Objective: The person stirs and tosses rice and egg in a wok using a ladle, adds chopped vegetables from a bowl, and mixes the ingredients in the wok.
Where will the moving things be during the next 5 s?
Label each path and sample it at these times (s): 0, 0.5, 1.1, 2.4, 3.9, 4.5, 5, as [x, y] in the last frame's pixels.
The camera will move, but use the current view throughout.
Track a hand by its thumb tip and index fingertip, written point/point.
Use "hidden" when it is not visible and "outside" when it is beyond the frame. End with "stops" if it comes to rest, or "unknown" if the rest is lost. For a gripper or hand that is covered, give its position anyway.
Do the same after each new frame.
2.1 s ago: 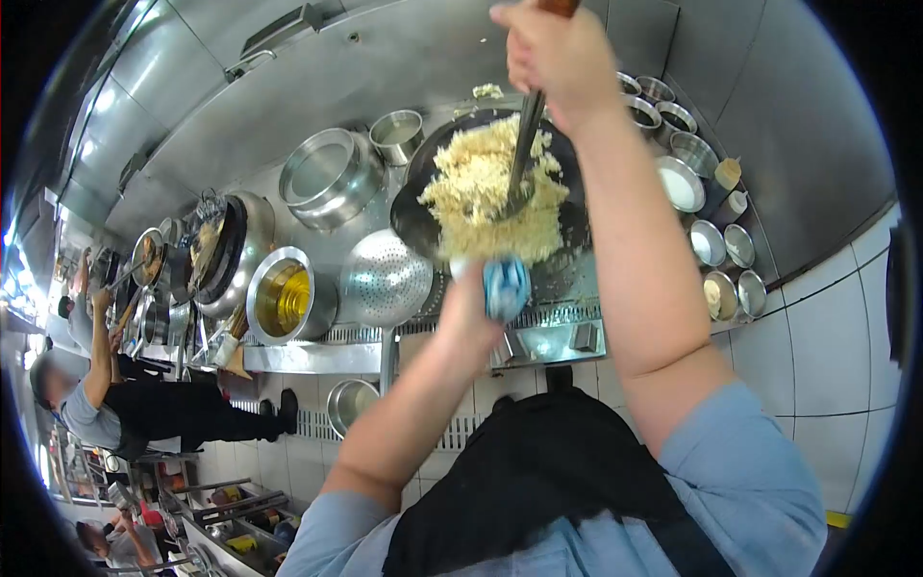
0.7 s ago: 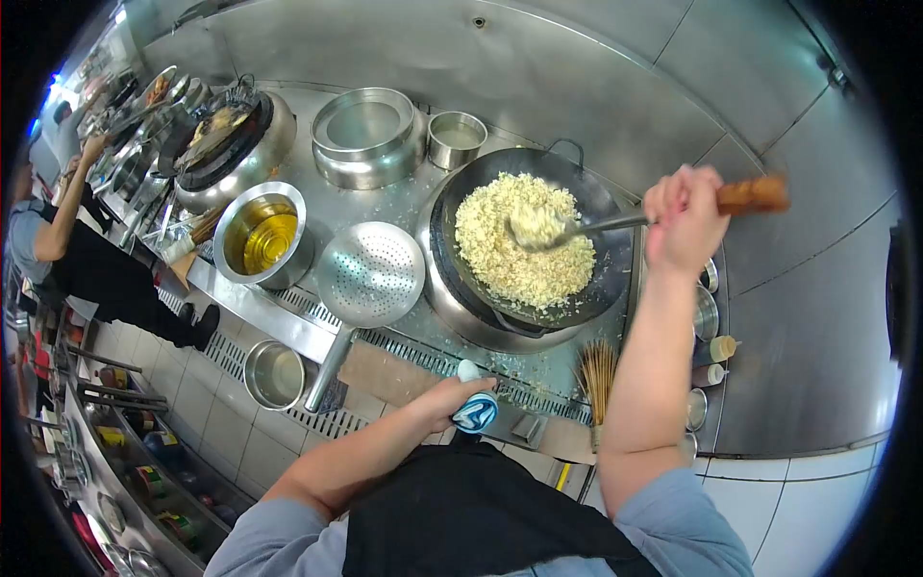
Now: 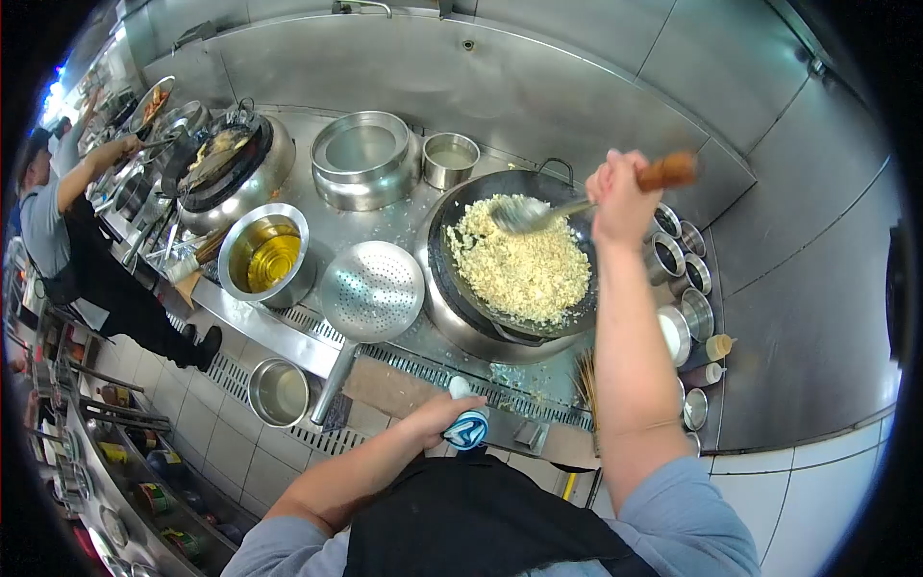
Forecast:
black wok: [522, 254] [522, 254] [522, 254] [524, 274] [522, 248] stops
metal ladle with wooden handle: [580, 206] [566, 239] [609, 262] [570, 239] [545, 349] stops
blue and white cloth: [464, 426] [467, 424] [500, 364] [522, 376] [465, 412] [364, 576] outside
rice and egg mixture: [519, 260] [522, 258] [520, 259] [503, 310] [514, 259] stops
left hand: [483, 396]/[484, 404] [481, 394]/[482, 401] [499, 325]/[510, 344] [506, 364]/[517, 367] [478, 379]/[482, 392] [356, 559]/[352, 558] outside
right hand: [597, 153]/[606, 174] [590, 183]/[599, 201] [675, 218]/[674, 235] [621, 160]/[624, 172] [567, 473]/[578, 452] [470, 486]/[467, 479] [424, 416]/[420, 411]

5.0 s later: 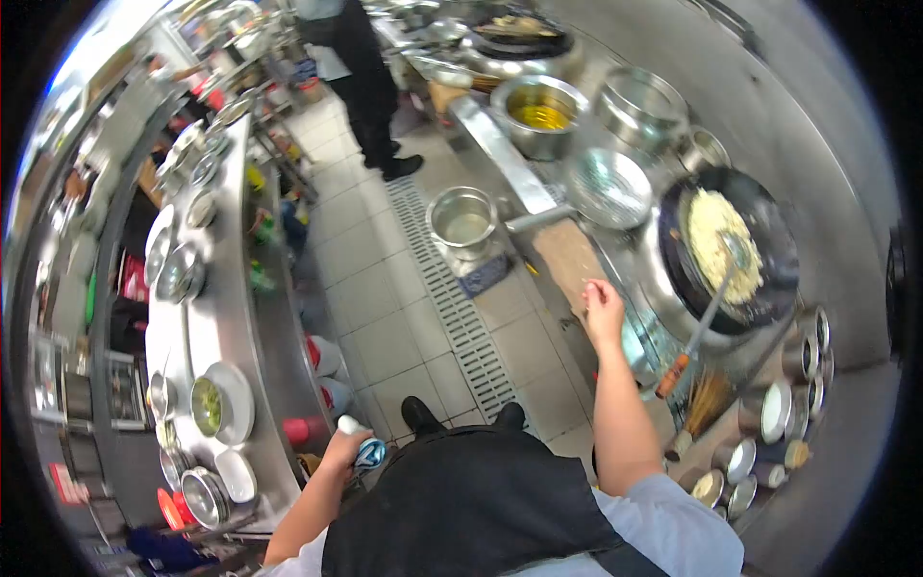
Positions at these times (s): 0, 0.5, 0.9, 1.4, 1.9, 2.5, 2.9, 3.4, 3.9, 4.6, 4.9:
blue and white cloth: [368, 450] [318, 462] [243, 454] [218, 420] [227, 459] [241, 447] [250, 439] [264, 426] [274, 452] [255, 489] [252, 444]
small steel bowl: [208, 405] [208, 405] [204, 407] [198, 378] [245, 330] [709, 183] [780, 200] [756, 266] [337, 259] [179, 497] [179, 497]
chopped green vegetables: [211, 407] [211, 407] [209, 408] [210, 379] [280, 330] [706, 198] [718, 250] stops
left hand: [368, 430]/[365, 430] [306, 442]/[304, 441] [250, 453]/[233, 450] [225, 414]/[215, 419] [213, 436]/[207, 441] [284, 346]/[270, 338] [270, 362]/[257, 360] [252, 402]/[246, 400] [255, 429]/[257, 428] [242, 472]/[250, 472] [242, 423]/[250, 421]
right hand: [595, 287]/[593, 283] [424, 288]/[423, 286] [221, 409]/[199, 397] [214, 382]/[206, 370] [277, 349]/[266, 332] [718, 219]/[710, 229] [799, 229]/[777, 225] [760, 271]/[757, 263] [409, 226]/[414, 239] [184, 437]/[183, 427] [309, 371]/[313, 358]

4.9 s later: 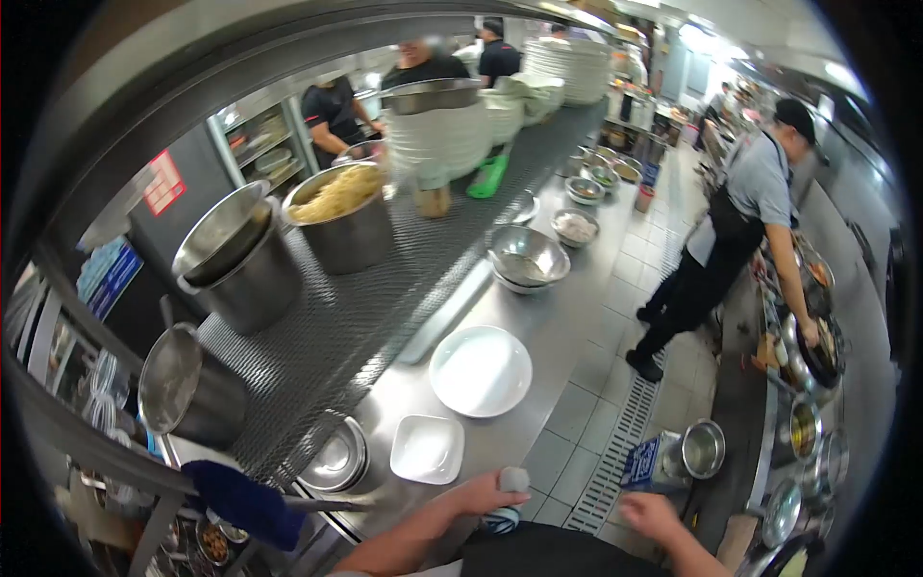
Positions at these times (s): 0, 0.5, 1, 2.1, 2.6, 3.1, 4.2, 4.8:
blue and white cloth: [503, 512] [625, 559] [604, 544] [652, 486] [642, 473] [677, 494] [657, 547] [669, 542]
left hand: [524, 494]/[518, 490] [658, 555]/[654, 541] [617, 557]/[613, 542] [656, 497]/[655, 478] [649, 481]/[646, 467] [681, 507]/[683, 490] [663, 556]/[665, 534] [678, 551]/[680, 532]

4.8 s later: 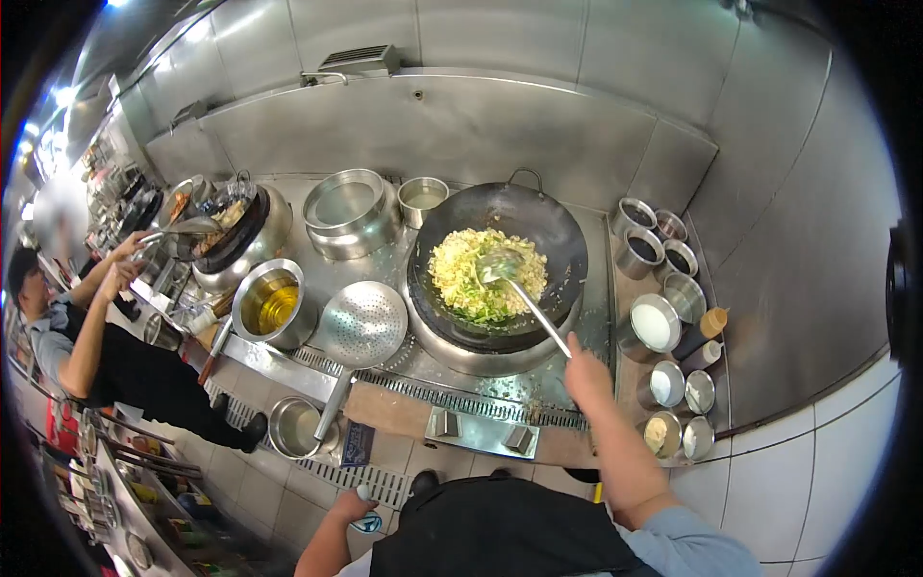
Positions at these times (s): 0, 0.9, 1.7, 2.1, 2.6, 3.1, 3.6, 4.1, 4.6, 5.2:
black wok: [500, 258] [500, 258] [500, 258] [500, 258] [500, 258] [494, 260] [498, 262] [476, 324] [477, 299] [465, 305]
metal ladle with wooden handle: [542, 317] [487, 314] [273, 335] [347, 276] [545, 322] [506, 276] [568, 332] [527, 329] [527, 339] [533, 369]
blue and white cloth: [366, 518] [330, 527] [335, 564] [323, 528] [324, 498] [451, 363] [488, 350] [450, 441] [452, 412] [450, 408]
left hand: [378, 506]/[361, 496] [336, 516]/[327, 512] [339, 549]/[330, 546] [329, 516]/[318, 510] [334, 483]/[332, 479] [439, 325]/[460, 351] [478, 332]/[487, 336] [449, 407]/[457, 407] [447, 388]/[454, 389] [443, 381]/[452, 381]
right hand: [565, 369]/[571, 339] [517, 386]/[516, 352] [272, 357]/[273, 345] [356, 316]/[358, 293] [538, 378]/[551, 347] [523, 309]/[524, 285] [602, 400]/[604, 367] [560, 392]/[562, 363] [560, 401]/[563, 377] [583, 414]/[579, 386]

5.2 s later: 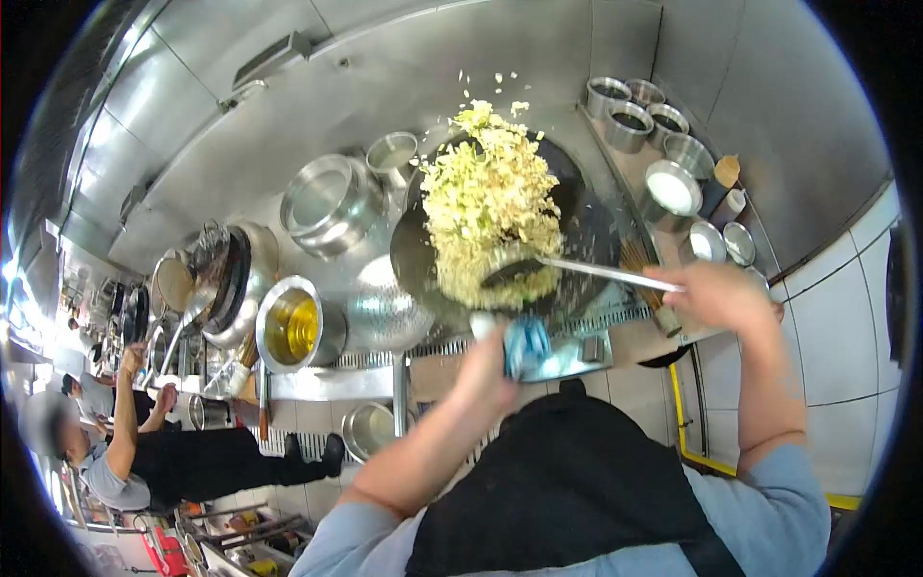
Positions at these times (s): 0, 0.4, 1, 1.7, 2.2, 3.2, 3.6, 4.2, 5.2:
black wok: [498, 231] [505, 231] [500, 211] [484, 182] [484, 182] [484, 182] [484, 182] [484, 182] [490, 199]
metal ladle with wooden handle: [591, 270] [599, 269] [575, 240] [525, 121] [501, 122] [467, 155] [505, 148] [572, 142] [518, 147]
blue and white cloth: [524, 345] [522, 362] [510, 309] [511, 363] [500, 382] [500, 390] [511, 382] [509, 323] [534, 287]
rice and egg mixture: [490, 206] [498, 211] [493, 223] [480, 195] [477, 191] [484, 205] [493, 202] [497, 191] [493, 205]
left hand: [505, 320]/[513, 316] [499, 326]/[509, 323] [493, 288]/[504, 289] [508, 330]/[520, 340] [493, 350]/[502, 353] [494, 357]/[502, 360] [512, 350]/[516, 348] [484, 288]/[517, 301] [515, 278]/[524, 277]
right hand: [660, 296]/[644, 268] [654, 290]/[640, 268] [629, 270]/[618, 246] [498, 39]/[531, 58] [492, 68]/[516, 81] [457, 74]/[476, 84] [476, 85]/[498, 95] [588, 70]/[602, 88] [503, 68]/[511, 79]

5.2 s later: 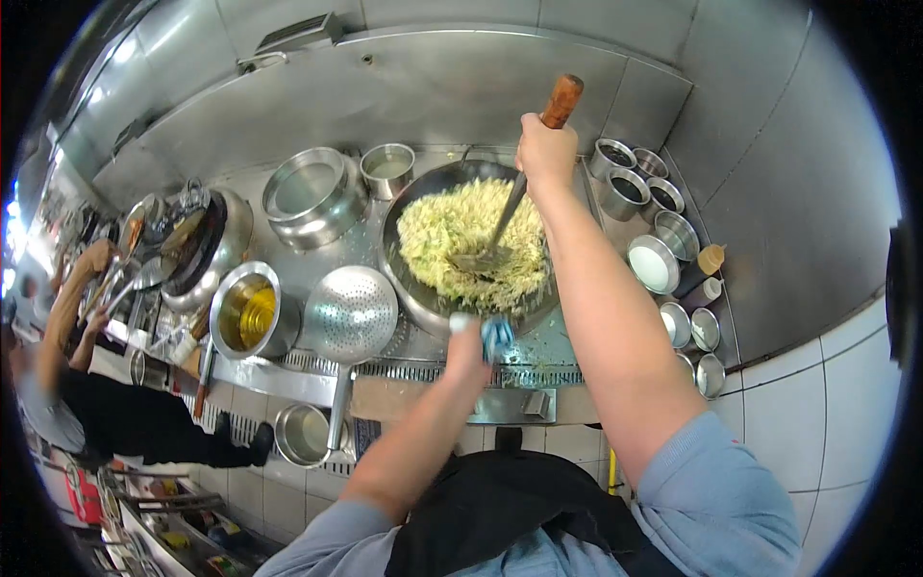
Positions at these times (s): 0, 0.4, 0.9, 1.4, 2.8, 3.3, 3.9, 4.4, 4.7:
black wok: [473, 242] [467, 272] [463, 301] [462, 272] [480, 230] stops
metal ladle with wooden handle: [515, 198] [510, 184] [518, 193] [504, 230] [553, 114] [466, 186] [437, 118] [482, 130] [518, 144]
blue and white cloth: [495, 336] [476, 398] [457, 426] [461, 376] [466, 329] [437, 419] [423, 432] [445, 413] [465, 347]
rice and egg mixture: [473, 244] [464, 256] [457, 270] [450, 282] [423, 232] [440, 228] [450, 228] [472, 237] [470, 237]
left hand: [477, 323]/[486, 324] [464, 371]/[470, 369] [451, 376]/[461, 371] [445, 357]/[454, 357] [463, 297]/[470, 315] [439, 389]/[442, 395] [417, 402]/[421, 403] [441, 377]/[446, 378] [452, 314]/[471, 328]
right hand: [524, 114]/[528, 128] [526, 92]/[535, 109] [518, 115]/[540, 144] [492, 132]/[516, 162] outside/[617, 18] [468, 116]/[479, 129] [417, 53]/[427, 67] [460, 69]/[467, 77] [497, 69]/[507, 79]

